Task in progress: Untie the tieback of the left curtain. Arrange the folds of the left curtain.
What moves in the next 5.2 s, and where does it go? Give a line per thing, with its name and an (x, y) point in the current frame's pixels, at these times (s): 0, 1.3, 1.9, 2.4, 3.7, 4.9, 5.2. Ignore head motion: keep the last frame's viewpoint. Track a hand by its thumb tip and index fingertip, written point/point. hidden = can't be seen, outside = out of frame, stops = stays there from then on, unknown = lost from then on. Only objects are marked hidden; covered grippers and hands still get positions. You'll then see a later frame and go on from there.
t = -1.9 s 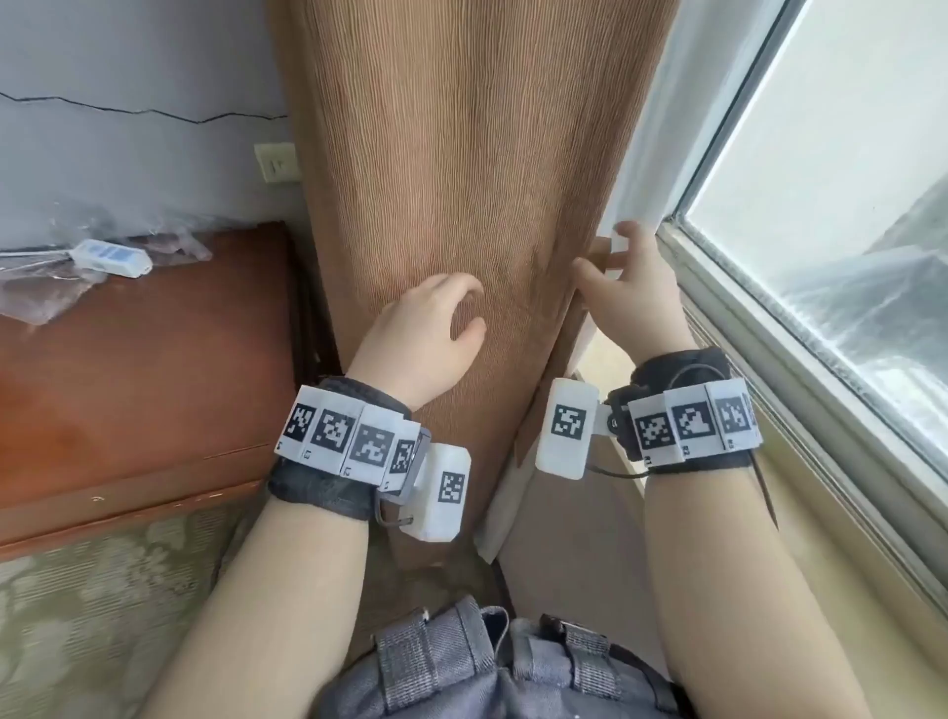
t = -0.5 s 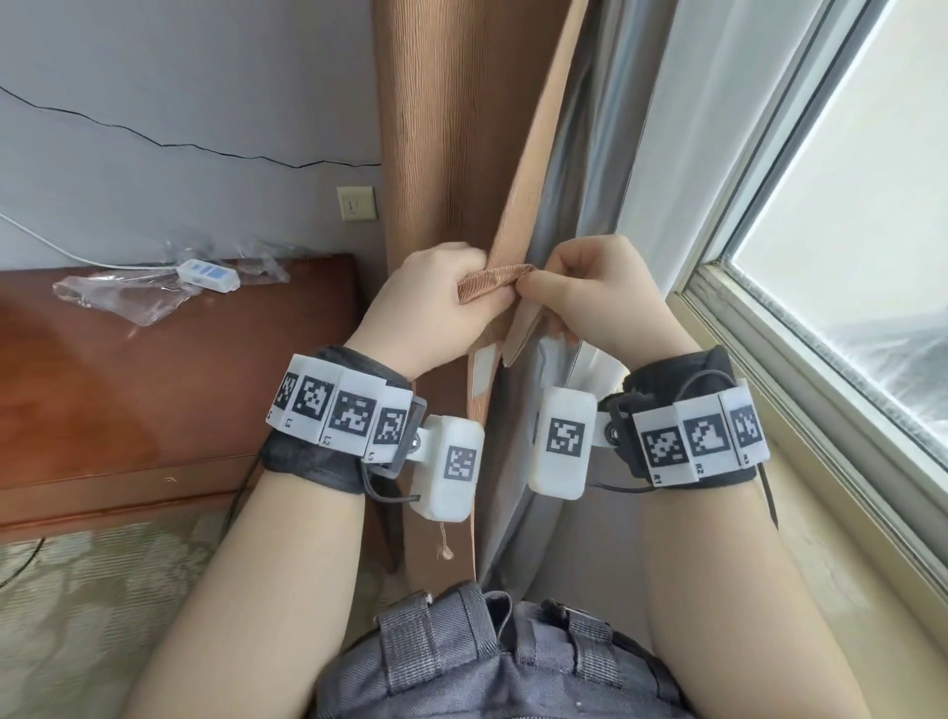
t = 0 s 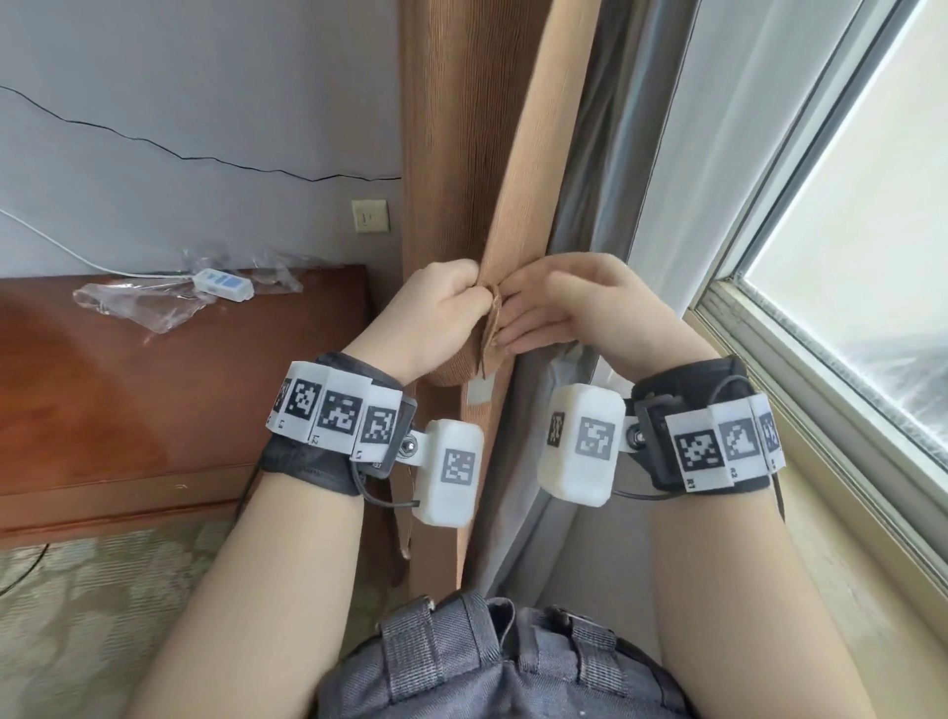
brown curtain with white lining: (496, 208) (504, 182) (509, 234) (517, 235) (529, 226) (507, 214) (491, 209)
brown fabric tieback: (484, 334) (494, 317) hidden hidden hidden hidden hidden
left hand: (489, 294)/(467, 315) (497, 241)/(490, 228) (507, 206)/(460, 256) (517, 214)/(466, 222) (467, 213)/(464, 204) (423, 188)/(403, 252) (394, 190)/(364, 255)
right hand: (518, 298)/(503, 305) (493, 286)/(544, 209) (570, 219)/(586, 210) (490, 296)/(494, 287) (592, 206)/(598, 256) (555, 232)/(548, 235) (554, 201)/(633, 179)

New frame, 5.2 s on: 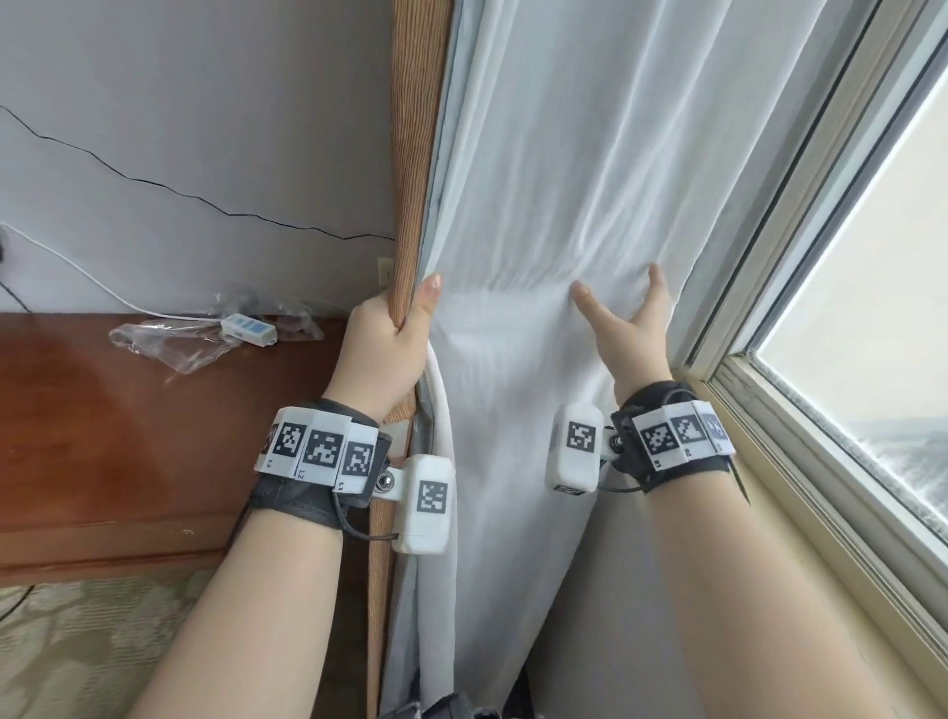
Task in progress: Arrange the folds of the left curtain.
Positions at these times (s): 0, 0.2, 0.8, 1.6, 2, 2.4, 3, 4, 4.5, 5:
brown curtain with white lining: (518, 289) (486, 277) (456, 252) (512, 281) (519, 274) (511, 249) (502, 255) (510, 267) (500, 256) (476, 246)
left hand: (435, 274)/(404, 331) (410, 272)/(373, 329) (380, 266)/(349, 318) (419, 252)/(412, 295) (409, 249)/(398, 265) (452, 281)/(460, 290) (488, 298)/(487, 286) (467, 265)/(458, 296) (405, 248)/(400, 278) (358, 236)/(351, 255)
right hand: (577, 283)/(650, 264) (522, 258)/(571, 240) (490, 196)/(564, 203) (616, 263)/(632, 280) (617, 296)/(643, 312) (480, 285)/(527, 276) (480, 274)/(477, 285) (505, 260)/(501, 238) (572, 240)/(633, 237) (558, 221)/(575, 242)

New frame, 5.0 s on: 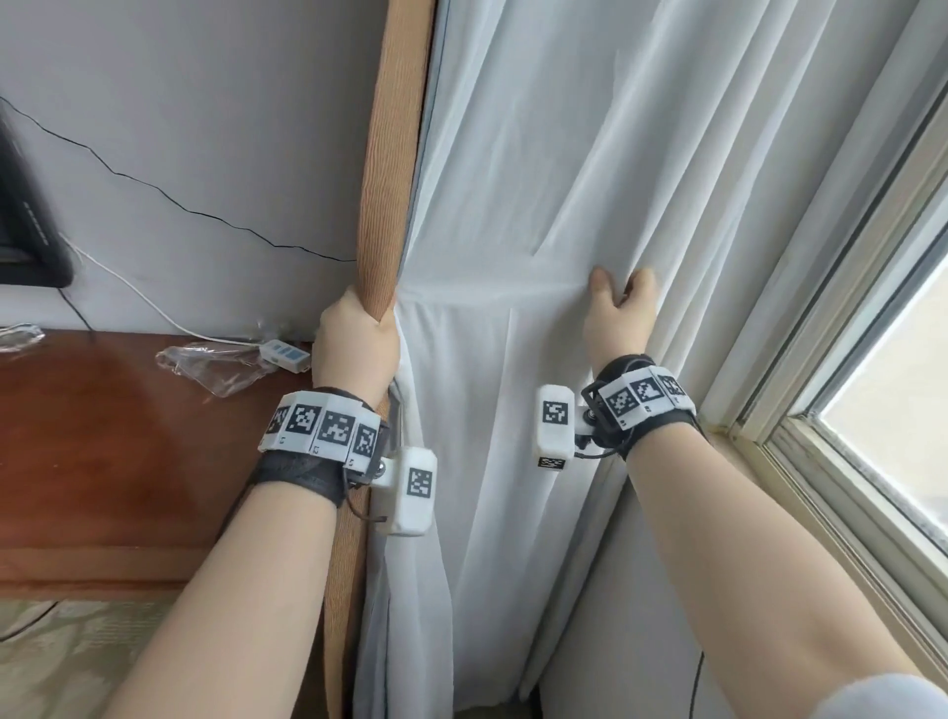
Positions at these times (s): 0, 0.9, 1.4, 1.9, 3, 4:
brown curtain with white lining: (511, 297) (563, 322) (548, 307) (536, 338) (555, 317) (564, 323)
left hand: (389, 285)/(381, 302) (500, 333)/(508, 333) (541, 371)/(539, 339) (519, 330)/(514, 342) (452, 296)/(440, 324) (456, 297)/(445, 302)
right hand: (600, 272)/(618, 296) (525, 306)/(557, 332) (506, 305)/(514, 333) (507, 305)/(505, 331) (690, 308)/(683, 324) (669, 359)/(704, 355)

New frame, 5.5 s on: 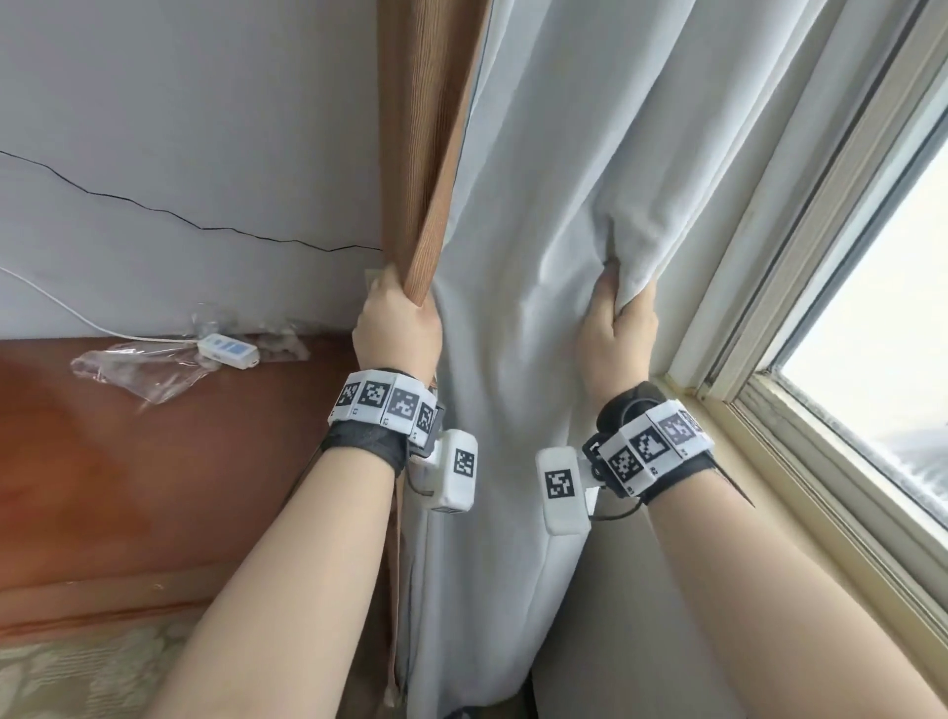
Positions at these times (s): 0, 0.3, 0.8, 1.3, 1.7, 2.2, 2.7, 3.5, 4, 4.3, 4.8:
brown curtain with white lining: (511, 289) (504, 295) (494, 286) (502, 300) (496, 284) (469, 272) (476, 278) (540, 290) (490, 286) (485, 281) (493, 279)
left hand: (421, 276)/(410, 282) (431, 277)/(418, 286) (456, 297)/(450, 312) (496, 289)/(477, 310) (423, 276)/(387, 322) (397, 265)/(371, 304) (411, 266)/(383, 307) (448, 271)/(425, 302) (468, 294)/(446, 311) (471, 296)/(457, 282) (492, 277)/(464, 279)
right hand: (608, 268)/(614, 253) (540, 298)/(551, 275) (468, 322)/(472, 284) (460, 396)/(449, 371) (552, 323)/(563, 298) (502, 274)/(521, 256) (519, 269)/(521, 265) (671, 268)/(656, 306) (509, 314)/(510, 307) (473, 346)/(468, 302) (466, 388)/(447, 349)

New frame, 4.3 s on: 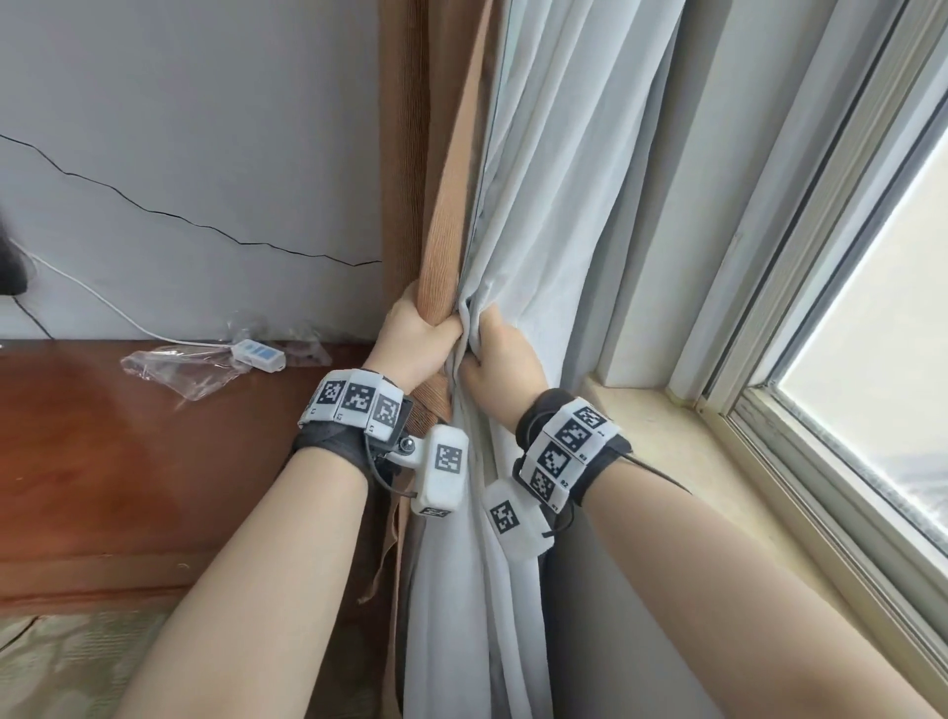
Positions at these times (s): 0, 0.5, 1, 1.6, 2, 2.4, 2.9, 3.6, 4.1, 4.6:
brown curtain with white lining: (481, 289) (489, 288) (488, 291) (461, 276) (457, 276) (459, 281) (505, 289) (502, 281) (485, 271) (472, 273)
left hand: (468, 302)/(458, 289) (487, 285)/(464, 287) (449, 277)/(431, 297) (425, 265)/(404, 268) (426, 268)/(405, 269) (421, 265)/(387, 279) (442, 262)/(427, 280) (454, 264)/(439, 279) (466, 266)/(461, 278) (461, 265)/(426, 257)
right hand: (469, 346)/(467, 308) (462, 383)/(448, 349) (534, 307)/(530, 303) (513, 308)/(502, 282) (488, 275)/(479, 276) (517, 277)/(517, 268) (590, 295)/(601, 317) (527, 289)/(547, 314) (464, 315)/(466, 303) (427, 336)/(442, 336)

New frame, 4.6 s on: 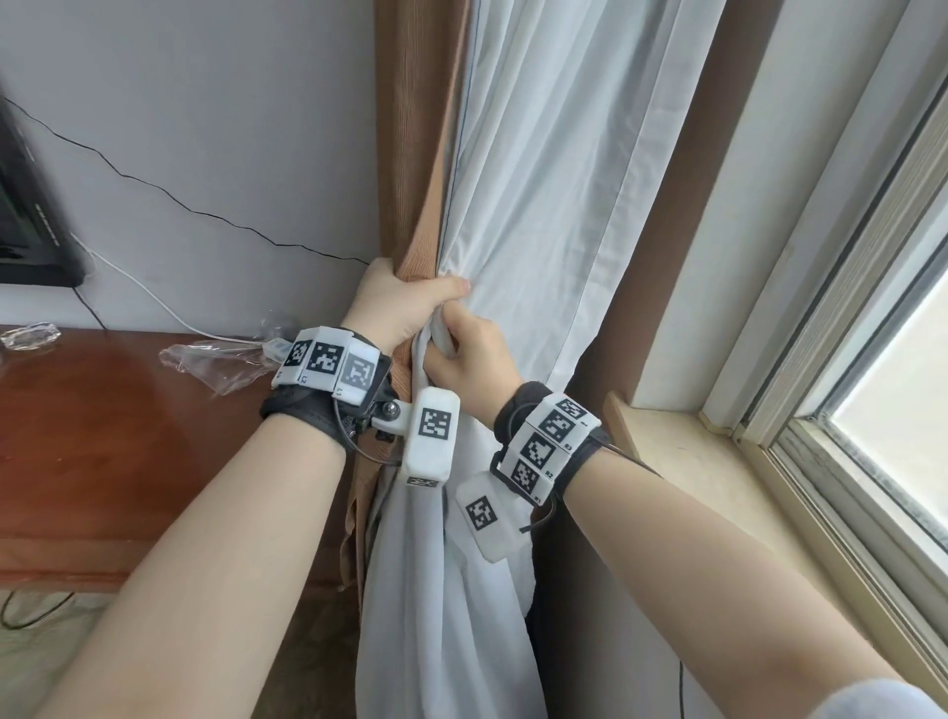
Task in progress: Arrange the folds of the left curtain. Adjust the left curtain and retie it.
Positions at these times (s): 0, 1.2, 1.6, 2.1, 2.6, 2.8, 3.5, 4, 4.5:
brown curtain with white lining: (481, 282) (461, 268) (473, 275) (503, 286) (513, 296) (506, 280) (514, 284) (525, 304) (538, 310)
left hand: (469, 273)/(434, 263) (434, 271)/(401, 277) (444, 272)/(414, 279) (455, 270)/(440, 284) (491, 288)/(474, 307) (511, 292)/(496, 308) (562, 346)/(551, 320) (586, 388)/(571, 400) (551, 288)/(455, 248)
right hand: (432, 347)/(445, 348) (509, 300)/(515, 286) (538, 286)/(543, 304) (613, 294)/(629, 293) (556, 288)/(579, 315) (528, 287)/(543, 308) (493, 293)/(554, 282) (585, 299)/(594, 292) (596, 312)/(616, 306)

